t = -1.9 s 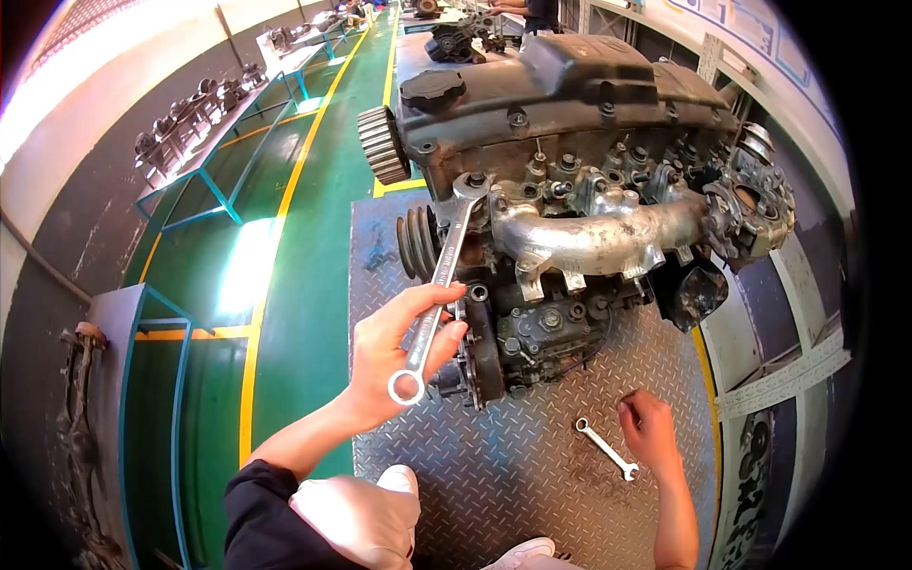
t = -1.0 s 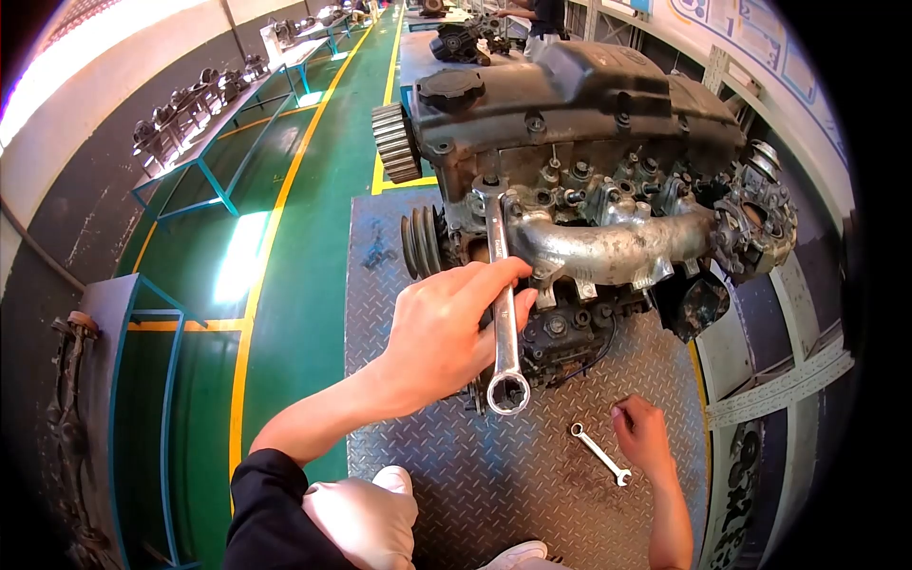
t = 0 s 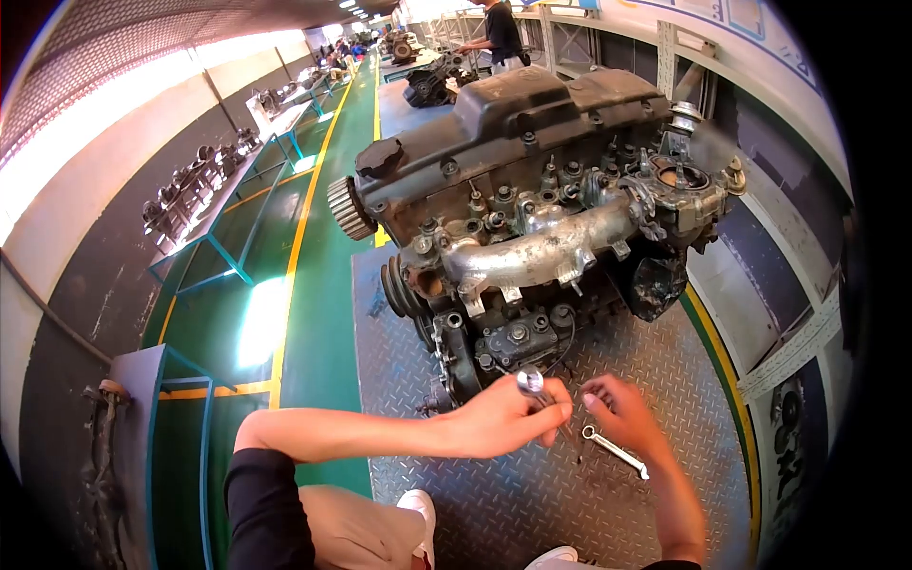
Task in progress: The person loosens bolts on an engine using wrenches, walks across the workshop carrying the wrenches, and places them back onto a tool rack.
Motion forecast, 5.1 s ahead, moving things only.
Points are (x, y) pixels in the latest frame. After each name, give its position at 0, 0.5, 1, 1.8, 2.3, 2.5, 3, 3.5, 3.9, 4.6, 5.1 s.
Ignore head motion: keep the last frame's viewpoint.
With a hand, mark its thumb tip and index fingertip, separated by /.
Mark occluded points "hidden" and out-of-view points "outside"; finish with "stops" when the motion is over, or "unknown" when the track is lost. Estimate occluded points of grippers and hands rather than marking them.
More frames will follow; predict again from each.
long silver combination wrench: (542, 399) (514, 489) (496, 503) (479, 490) (474, 478) (472, 476) (466, 473) (468, 474) (472, 480) (502, 475) (507, 477)
left hand: (566, 413)/(559, 423) (517, 502)/(498, 512) (497, 515)/(483, 523) (486, 478)/(481, 482) (485, 460)/(480, 457) (476, 456)/(473, 450) (468, 453)/(465, 443) (468, 450)/(466, 441) (471, 456)/(471, 453) stops
right hand: (593, 397)/(595, 387) (513, 494)/(513, 485) (495, 501)/(492, 488) (578, 529)/(583, 525) (603, 558)/(614, 559) (597, 560)/(609, 563) (578, 549)/(591, 553) (586, 473)/(592, 459) (588, 479)/(596, 447) (614, 465)/(616, 443) (609, 495)/(614, 493)

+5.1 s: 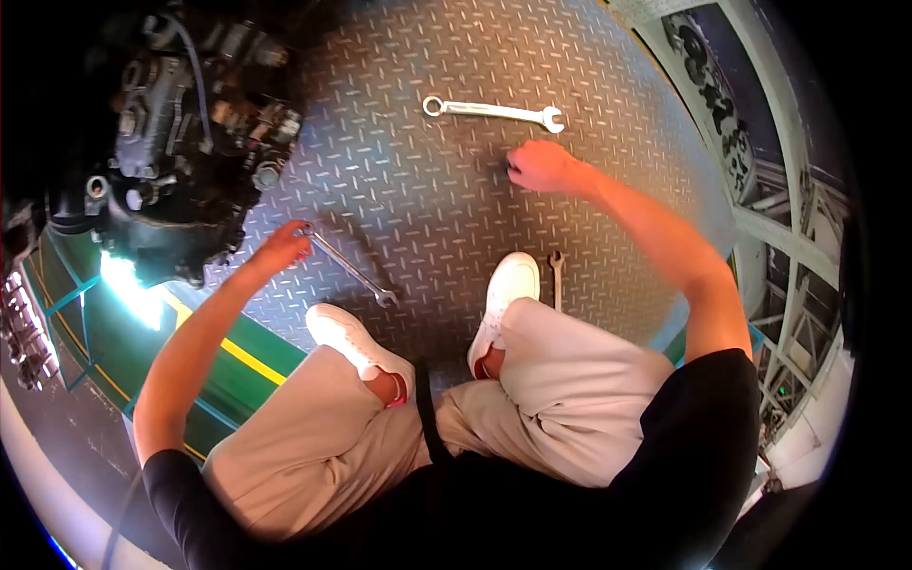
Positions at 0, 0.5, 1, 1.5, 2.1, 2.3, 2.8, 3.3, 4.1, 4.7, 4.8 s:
double open-ended wrench: (557, 284) (554, 284) (556, 276) (471, 181) (261, 219) (256, 210) (227, 306) (227, 267) (342, 254) (334, 242) (340, 234)
left hand: (307, 241)/(310, 229) (307, 228)/(309, 231) (303, 232)/(307, 233) (329, 258)/(331, 263) (279, 242)/(338, 207) (386, 375)/(408, 328) (275, 351)/(245, 344) (254, 330)/(233, 321) (338, 284)/(329, 293) (323, 271)/(317, 274) (326, 271)/(321, 269)
right hand: (520, 176)/(525, 169) (550, 269)/(562, 258) (553, 253)/(555, 246) (474, 159)/(472, 155) (371, 196)/(373, 179) (383, 164)/(380, 142) (312, 219)/(234, 182) (333, 137)/(283, 106) (475, 89)/(484, 83) (497, 114)/(491, 103) (500, 117)/(494, 108)

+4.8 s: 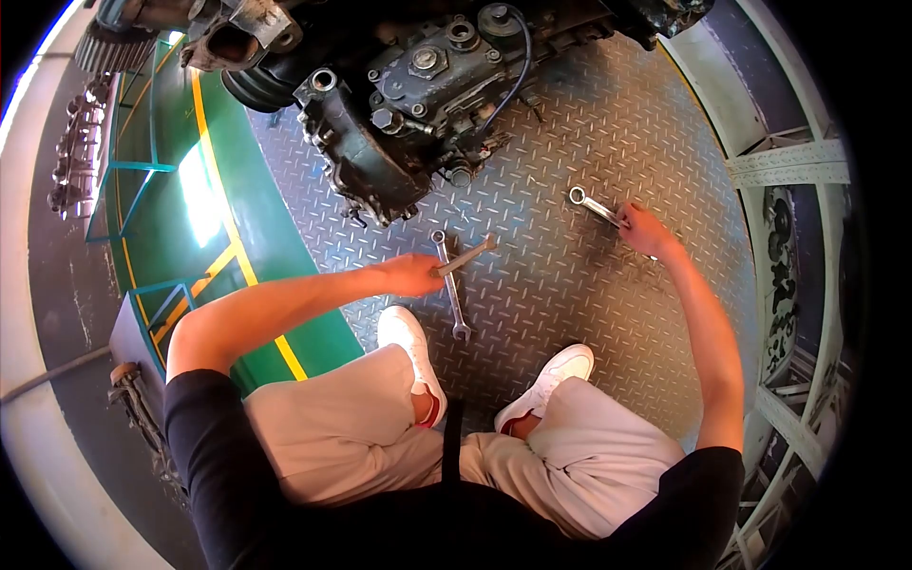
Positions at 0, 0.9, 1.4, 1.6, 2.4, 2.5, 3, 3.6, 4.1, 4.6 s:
long silver combination wrench: (452, 286) (452, 286) (452, 286) (452, 286) (437, 284) (438, 284) (430, 280) (419, 280) (405, 281) (402, 290)
shiny silver combination wrench: (613, 219) (607, 216) (613, 236) (615, 238) (609, 243) (610, 249) (615, 251) (593, 241) (602, 252) (599, 233)
double open-ended wrench: (463, 258) (467, 306) stops
left hand: (442, 281)/(434, 278) (426, 281)/(424, 279) (441, 284)/(459, 263) (439, 286)/(465, 264) (426, 264)/(438, 257) (422, 263)/(434, 257) (420, 255)/(427, 251) (408, 252)/(415, 240) (381, 262)/(384, 245) (374, 272)/(376, 264)
right hand: (624, 229)/(623, 220) (622, 234)/(624, 219) (614, 249)/(619, 224) (613, 248)/(618, 226) (605, 253)/(611, 231) (602, 258)/(610, 237) (597, 248)/(611, 246) (577, 238)/(588, 241) (581, 244)/(589, 248) (574, 236)/(583, 234)

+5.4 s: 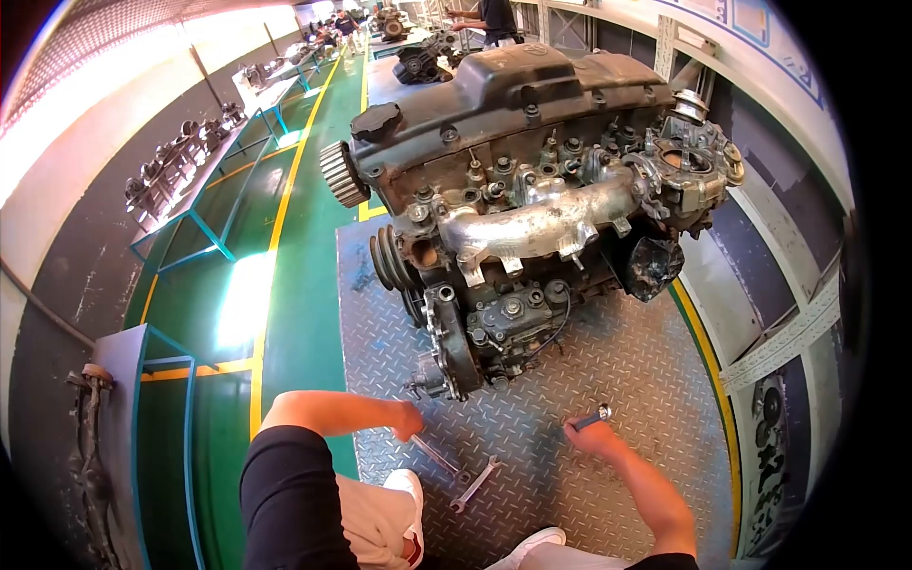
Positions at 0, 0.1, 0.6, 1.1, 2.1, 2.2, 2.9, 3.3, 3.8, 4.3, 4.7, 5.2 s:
shiny silver combination wrench: (587, 420) (586, 425) (583, 429) (583, 430) (586, 434) (586, 435) (588, 423) (587, 418) (570, 407) (553, 428) (557, 440) (558, 440)
right hand: (568, 429)/(570, 431) (567, 432)/(566, 432) (563, 434)/(557, 431) (563, 437)/(561, 431) (561, 439)/(558, 429) (561, 439)/(559, 428) (559, 431)/(560, 432) (562, 429)/(563, 428) (565, 432)/(571, 431) (567, 445)/(575, 441) (570, 452)/(576, 447) (568, 453)/(576, 442)

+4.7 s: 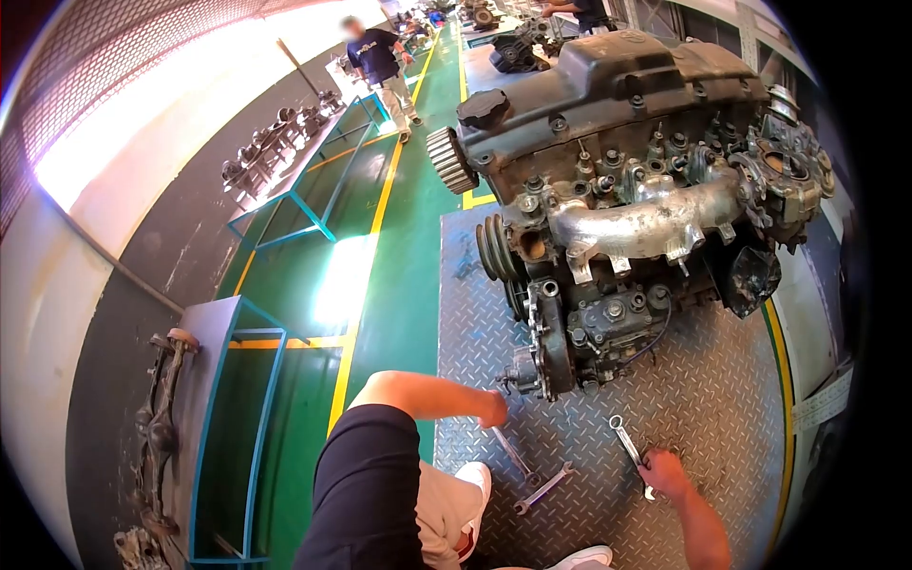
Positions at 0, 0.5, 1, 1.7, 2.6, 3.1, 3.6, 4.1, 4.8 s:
shiny silver combination wrench: (633, 455) (633, 455) (633, 454) (635, 453) (647, 445) stops
right hand: (642, 470)/(649, 465) (639, 471)/(650, 460) (635, 468)/(647, 458) (636, 468)/(646, 460) (649, 460)/(659, 446) (649, 460)/(659, 448) (647, 460)/(654, 451) stops

